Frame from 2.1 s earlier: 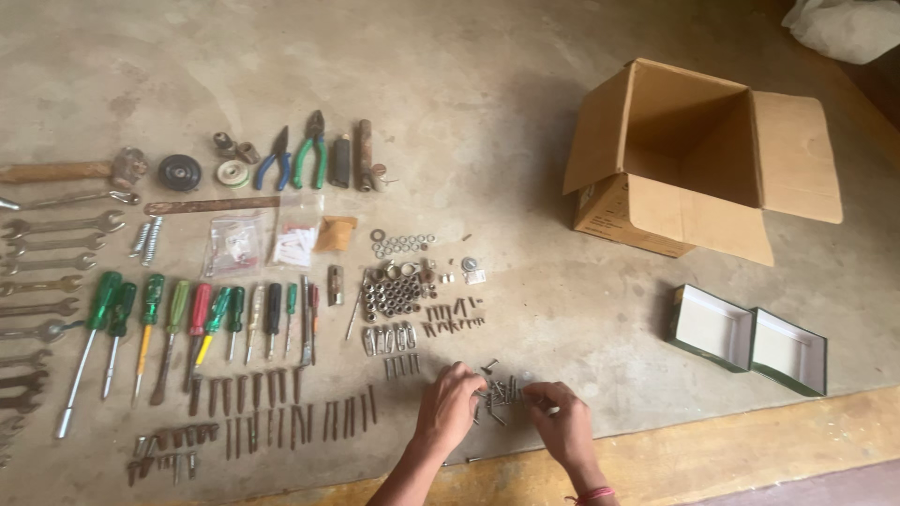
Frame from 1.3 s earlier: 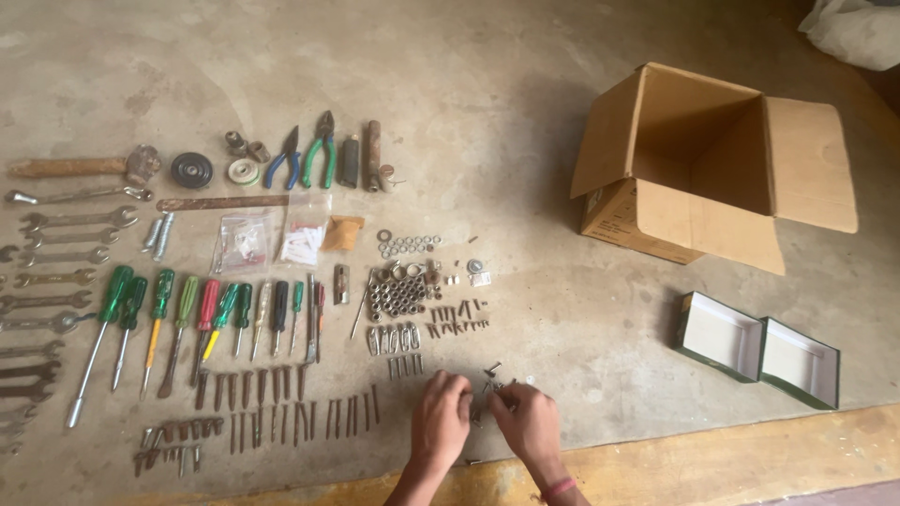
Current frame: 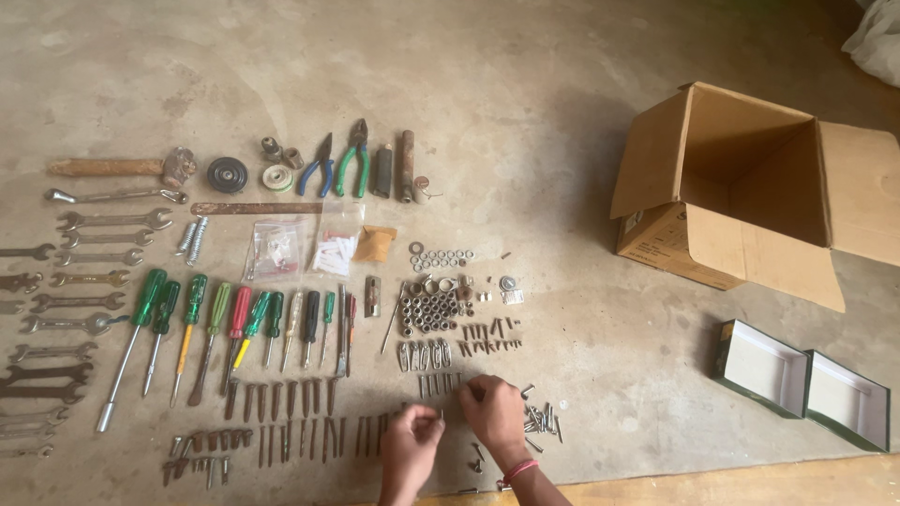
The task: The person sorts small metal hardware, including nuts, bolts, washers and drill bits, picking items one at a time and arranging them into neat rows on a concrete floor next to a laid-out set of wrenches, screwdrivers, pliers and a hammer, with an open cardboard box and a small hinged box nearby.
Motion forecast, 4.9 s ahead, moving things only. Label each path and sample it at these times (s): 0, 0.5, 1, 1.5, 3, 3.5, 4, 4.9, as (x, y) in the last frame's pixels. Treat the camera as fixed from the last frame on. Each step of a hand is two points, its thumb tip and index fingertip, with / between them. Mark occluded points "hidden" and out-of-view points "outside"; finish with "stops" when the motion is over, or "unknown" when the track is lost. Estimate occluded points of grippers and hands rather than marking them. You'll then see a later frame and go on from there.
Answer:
small steel screw: hidden hidden hidden (563, 425) (466, 383) stops
small steel screw: hidden hidden hidden hidden hidden hidden (554, 427) (524, 416)
left hand: (439, 426)/(436, 421) (459, 432)/(453, 425) (502, 431)/(506, 428) (518, 431)/(513, 420) (444, 434)/(437, 403) (443, 430)/(440, 404) (436, 428)/(437, 407) (521, 426)/(518, 425)
right hand: (464, 386)/(469, 386) (471, 445)/(466, 430) (571, 431)/(569, 415) (567, 431)/(572, 422) (495, 392)/(497, 388) (584, 426)/(578, 405) (564, 436)/(562, 411) (539, 422)/(542, 396)

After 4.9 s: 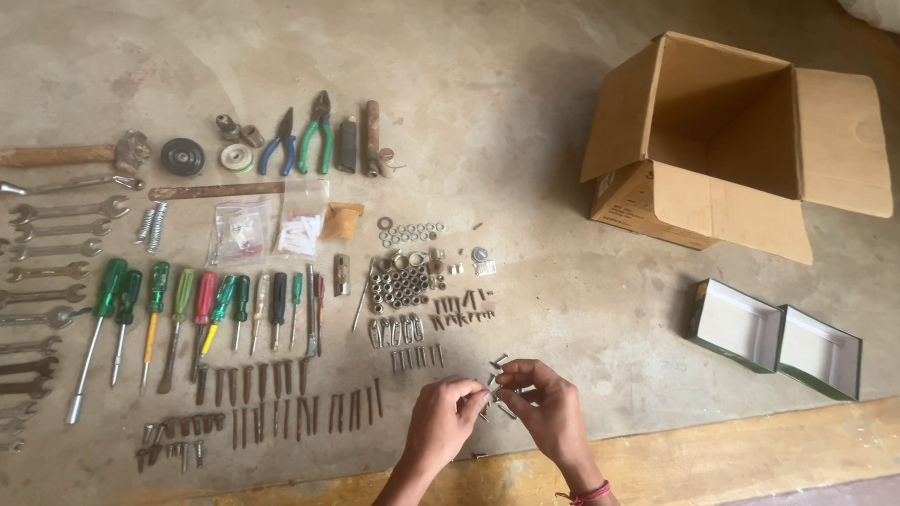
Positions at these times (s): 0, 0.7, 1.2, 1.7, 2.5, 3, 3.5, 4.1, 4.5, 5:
small steel screw: (492, 387) (452, 355) (440, 358) stops
small steel screw: hidden hidden hidden hidden hidden hidden hidden (503, 366) (467, 363) (466, 376)
left hand: (485, 396)/(483, 396) (441, 411)/(433, 410) (434, 415)/(423, 416) (436, 415)/(423, 418) (436, 412)/(424, 416) (439, 409)/(432, 412) (498, 375)/(510, 376) (500, 381)/(498, 379) (469, 375)/(471, 375) (465, 386)/(466, 381)
right hand: (503, 393)/(507, 367) (453, 357)/(457, 356) (445, 353)/(452, 354) (447, 356)/(452, 356) (447, 356)/(453, 357) (543, 379)/(543, 368) (537, 402)/(532, 385) (534, 394)/(528, 377) (537, 401)/(530, 387) (475, 376)/(471, 374)

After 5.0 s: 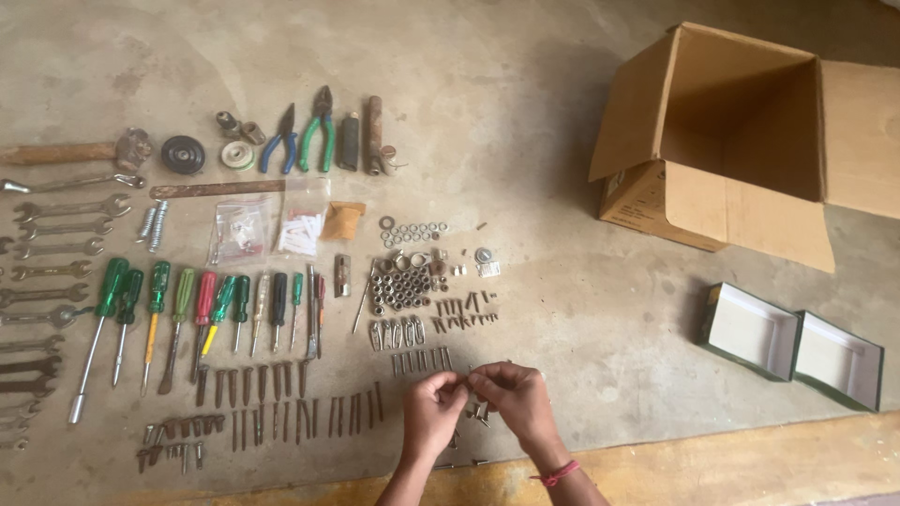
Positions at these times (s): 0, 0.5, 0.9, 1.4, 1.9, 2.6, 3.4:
small steel screw: (467, 378) (457, 361) (449, 358) stops
small steel screw: hidden hidden hidden hidden hidden (518, 405) (456, 347)
left hand: (465, 388)/(467, 382) (446, 397)/(439, 397) (432, 409)/(420, 402) (427, 404)/(424, 401) (428, 399)/(422, 396) (428, 393)/(419, 386) (435, 402)/(420, 376)
right hand: (476, 379)/(472, 376) (463, 360)/(465, 357) (454, 355)/(459, 350) (466, 354)/(469, 341) (554, 414)/(556, 396) (522, 412)/(522, 400) (463, 345)/(458, 336)

